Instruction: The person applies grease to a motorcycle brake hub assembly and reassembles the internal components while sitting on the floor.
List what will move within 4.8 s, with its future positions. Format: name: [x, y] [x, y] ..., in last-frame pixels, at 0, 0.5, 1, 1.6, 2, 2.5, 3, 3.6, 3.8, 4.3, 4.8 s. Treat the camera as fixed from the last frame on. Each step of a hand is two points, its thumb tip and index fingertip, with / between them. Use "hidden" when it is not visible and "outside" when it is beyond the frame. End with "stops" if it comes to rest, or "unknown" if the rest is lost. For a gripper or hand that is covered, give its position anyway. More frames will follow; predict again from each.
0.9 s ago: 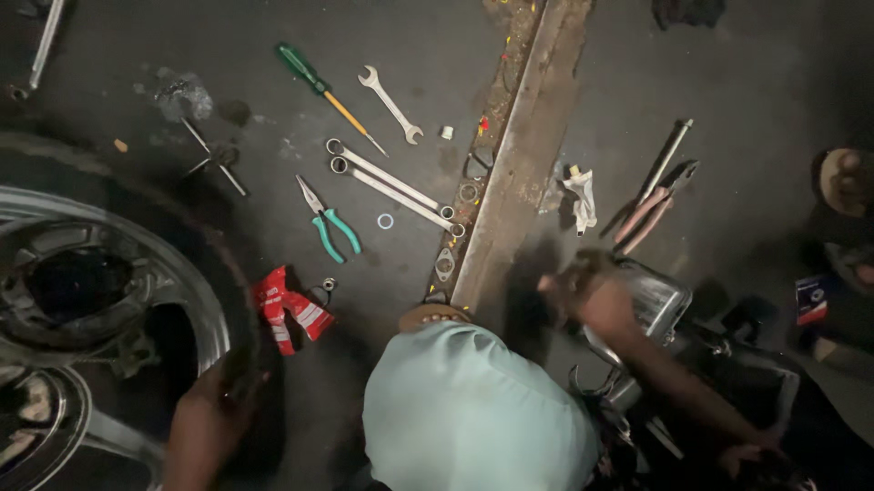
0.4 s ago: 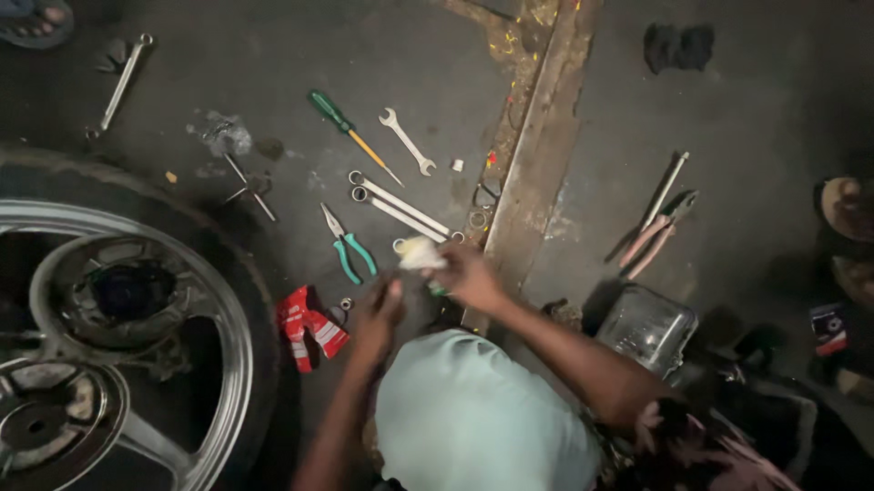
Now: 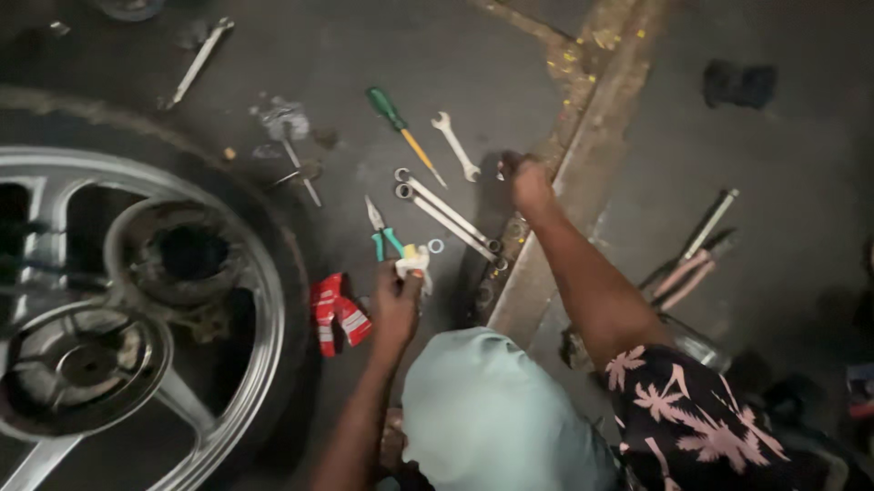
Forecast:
crumpled white grease tube: [414, 263] [432, 260] [438, 269] [446, 271] [599, 169] hidden hidden hidden hidden hidden hidden
small white tube cap: [501, 172] [445, 246] hidden hidden hidden hidden hidden hidden hidden hidden hidden
dark greasy rag: [576, 349] [576, 349] hidden hidden hidden hidden [331, 256] [112, 288] [176, 319] [207, 281] [100, 299]
silver motorcycle wheel with black tyre: [85, 366] [85, 366] [85, 366] [85, 366] [85, 366] [85, 366] [85, 366] [105, 323] [106, 327] [93, 342] [78, 339]
left hand: [419, 271]/[413, 264] [432, 270]/[419, 259] [433, 277]/[425, 259] [439, 275]/[443, 262] [411, 264]/[412, 244] [341, 396]/[317, 355] [295, 311]/[282, 285] outside outside outside outside
right hand: [507, 165]/[504, 155] [461, 252]/[452, 234] [465, 257]/[459, 240] [456, 264]/[462, 268] [596, 218]/[602, 222] [568, 233]/[576, 231] [326, 278]/[298, 252] [96, 307]/[93, 293] [184, 348]/[151, 342] [220, 321]/[213, 319] [106, 328]/[78, 319]

